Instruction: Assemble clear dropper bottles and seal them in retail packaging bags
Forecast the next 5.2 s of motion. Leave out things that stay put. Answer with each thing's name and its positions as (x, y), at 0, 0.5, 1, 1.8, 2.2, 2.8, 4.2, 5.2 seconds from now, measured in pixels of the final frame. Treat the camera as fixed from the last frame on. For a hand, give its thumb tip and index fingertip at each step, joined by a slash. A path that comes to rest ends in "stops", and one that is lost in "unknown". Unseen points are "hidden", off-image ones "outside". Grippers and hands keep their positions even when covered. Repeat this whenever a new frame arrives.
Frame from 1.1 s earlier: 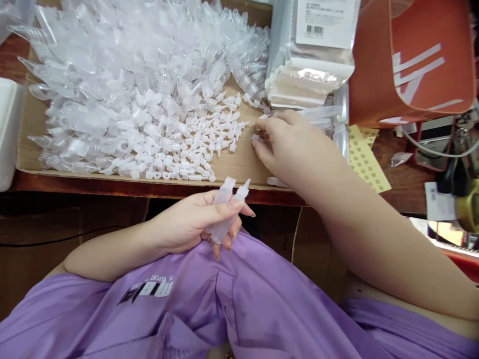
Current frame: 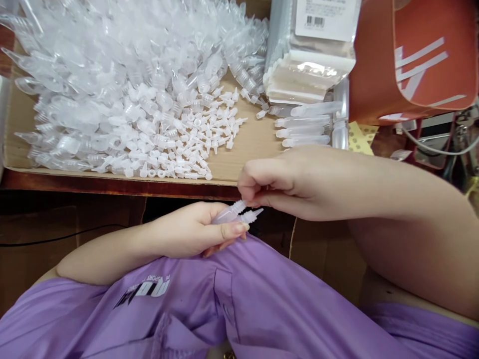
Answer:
pair of clear dropper bottles: (227, 218) (215, 215) (198, 214) (222, 206) (229, 209) (225, 207) (223, 213) (214, 209)
white nozzle tip: (256, 213) (246, 195) (225, 194) (253, 198) hidden hidden hidden hidden
white nozzle tip: (242, 203) (231, 186) (212, 188) (241, 185) (250, 189) (246, 189) (248, 198) (240, 198)
clear pointed cap: hidden hidden hidden (272, 187) (275, 205) (258, 202) (257, 216) (236, 205)
left hand: (254, 225)/(239, 241) (243, 208)/(237, 234) (225, 206)/(220, 226) (251, 216)/(244, 218) (261, 222)/(238, 236) (255, 227)/(241, 228) (251, 238)/(240, 231) (238, 226)/(235, 220)
right hand: (253, 197)/(254, 207) (212, 132)/(202, 137) (166, 140)/(152, 137) (270, 199)/(267, 185) (281, 210)/(270, 200) (254, 217)/(257, 216) (253, 223)/(246, 218) (228, 204)/(238, 219)

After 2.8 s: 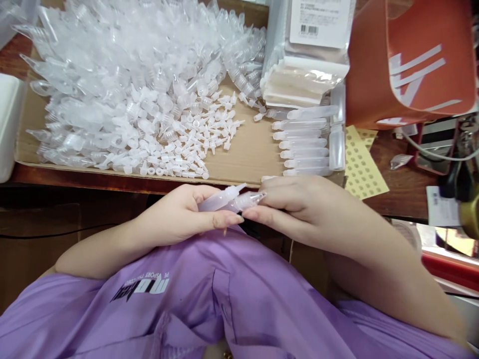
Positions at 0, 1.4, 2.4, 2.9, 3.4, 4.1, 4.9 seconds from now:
pair of clear dropper bottles: (219, 204) (217, 211) (209, 207) (192, 208) (190, 207) (223, 211) (232, 219)
white nozzle tip: (239, 187) (241, 196) (235, 197) (210, 182) (209, 183) hidden hidden
clear pointed cap: (251, 200) (249, 213) (229, 203) (218, 197) (217, 199) (248, 209) hidden
clear pointed cap: hidden hidden hidden hidden hidden (248, 189) (255, 211)
left hand: (246, 224)/(233, 225) (242, 235)/(233, 229) (231, 224)/(230, 218) (216, 209)/(217, 228) (212, 207)/(217, 226) (250, 225)/(227, 233) (263, 239)/(235, 240)
right hand: (246, 214)/(251, 215) (245, 219)/(239, 216) (221, 202)/(233, 217) (189, 115)/(177, 123) (163, 119)/(161, 126) (257, 198)/(244, 186) (252, 213)/(242, 205)

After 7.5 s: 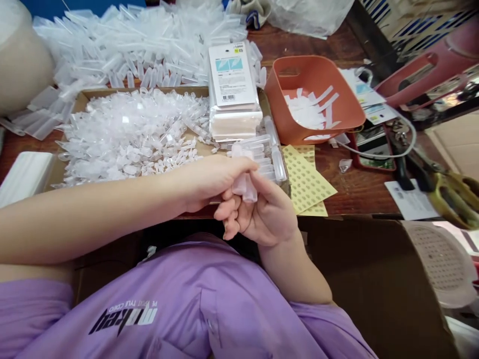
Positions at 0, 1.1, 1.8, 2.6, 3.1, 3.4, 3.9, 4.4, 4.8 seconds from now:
pair of clear dropper bottles: (244, 185) (229, 175) (239, 176) (252, 202) (243, 201) (241, 200) (226, 221) (213, 230) (206, 237)
retail bag with printed card: (231, 76) (231, 76) (231, 76) (231, 76) (227, 74) (221, 67) (209, 108) (200, 164) (195, 172)
left hand: (258, 170)/(237, 191) (239, 166)/(256, 176) (252, 173)/(256, 181) (237, 111)/(230, 68) (231, 83)/(209, 67) (218, 80)/(205, 80) (187, 126)/(197, 95) (189, 185)/(205, 177) (189, 194)/(199, 177)
right hand: (250, 170)/(222, 202) (243, 199)/(238, 179) (242, 214)/(228, 193) (227, 220)/(222, 223) (219, 218)/(215, 221) (219, 217)/(215, 221) (212, 244)/(210, 252) (199, 245)/(201, 256) (217, 270)/(223, 208)

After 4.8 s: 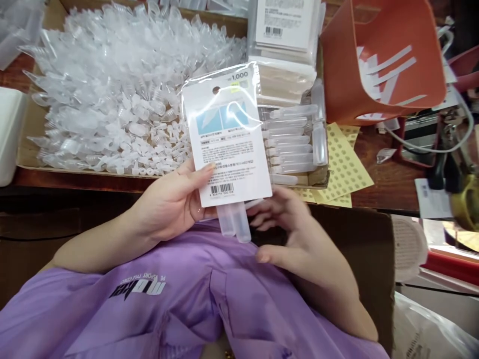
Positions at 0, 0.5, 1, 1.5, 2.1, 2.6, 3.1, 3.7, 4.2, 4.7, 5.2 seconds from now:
pair of clear dropper bottles: (234, 219) (251, 222) hidden hidden hidden hidden hidden hidden hidden hidden hidden
retail bag with printed card: (227, 138) (246, 154) (252, 151) (249, 145) (262, 139) (264, 137) (264, 138) (237, 179) (227, 161) (232, 157) (232, 164)
white adhesive liner strip: hidden hidden hidden (229, 227) hidden hidden hidden (231, 252) (229, 235) (228, 230) (228, 230)
left hand: (219, 167)/(228, 146) (242, 177)/(246, 155) (248, 177)/(246, 154) (243, 172)/(249, 154) (261, 188)/(260, 164) (267, 197)/(266, 165) (262, 195)/(266, 172) (235, 210)/(242, 201) (222, 207)/(231, 201) (230, 205)/(236, 202) (232, 207)/(242, 205)
right hand: (249, 257)/(252, 187) (243, 237)/(261, 171) (251, 216)/(264, 172) (249, 208)/(258, 169) (251, 195)/(306, 152) (252, 188)/(282, 168) (260, 193)/(311, 156) (248, 225)/(259, 194) (249, 211)/(248, 189) (246, 214)/(256, 179) (238, 213)/(232, 193)

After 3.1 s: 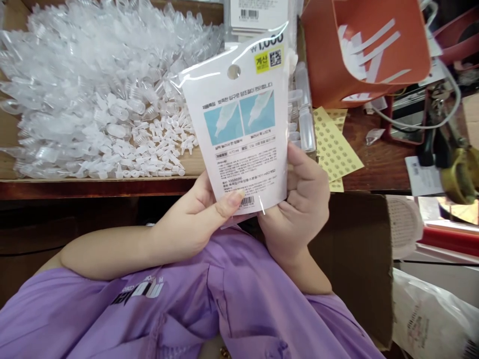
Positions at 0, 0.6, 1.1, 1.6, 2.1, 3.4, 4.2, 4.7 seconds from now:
retail bag with printed card: (239, 130) (223, 174) (214, 155) (219, 151) (219, 158) (234, 130) (254, 127) (238, 145)
white adhesive liner strip: hidden (221, 249) (218, 232) (218, 226) (218, 226) (241, 214) hidden hidden
left hand: (245, 189)/(248, 165) (221, 206)/(230, 196) (209, 204)/(219, 197) (216, 201)/(224, 197) (219, 203)/(229, 200) (237, 191)/(255, 183) (238, 198)/(255, 208) (231, 189)/(247, 192)
right hand: (247, 186)/(291, 144) (239, 219)/(244, 188) (240, 205)/(233, 183) (236, 209)/(241, 173) (228, 208)/(218, 189) (248, 231)/(238, 230) (230, 223)/(225, 221) unknown

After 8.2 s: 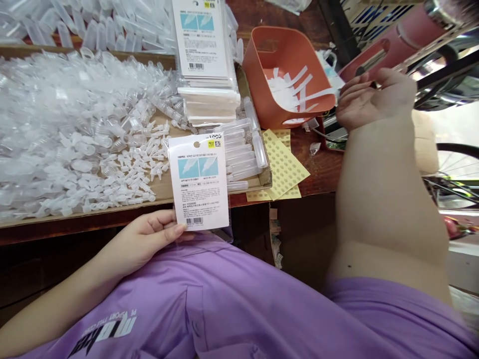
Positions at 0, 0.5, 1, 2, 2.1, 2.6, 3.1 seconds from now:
left hand: (192, 223)/(201, 209) (192, 222)/(202, 209) (191, 221)/(201, 212) (184, 225)/(192, 225) (181, 224)/(191, 222) (182, 223)/(193, 221) (187, 233)/(202, 234)
right hand: (435, 35)/(368, 100) (372, 63)/(333, 113) (348, 143)/(351, 144) (195, 232)/(181, 211) (196, 233)/(181, 213) (191, 256)/(182, 274) (185, 241)/(186, 241)

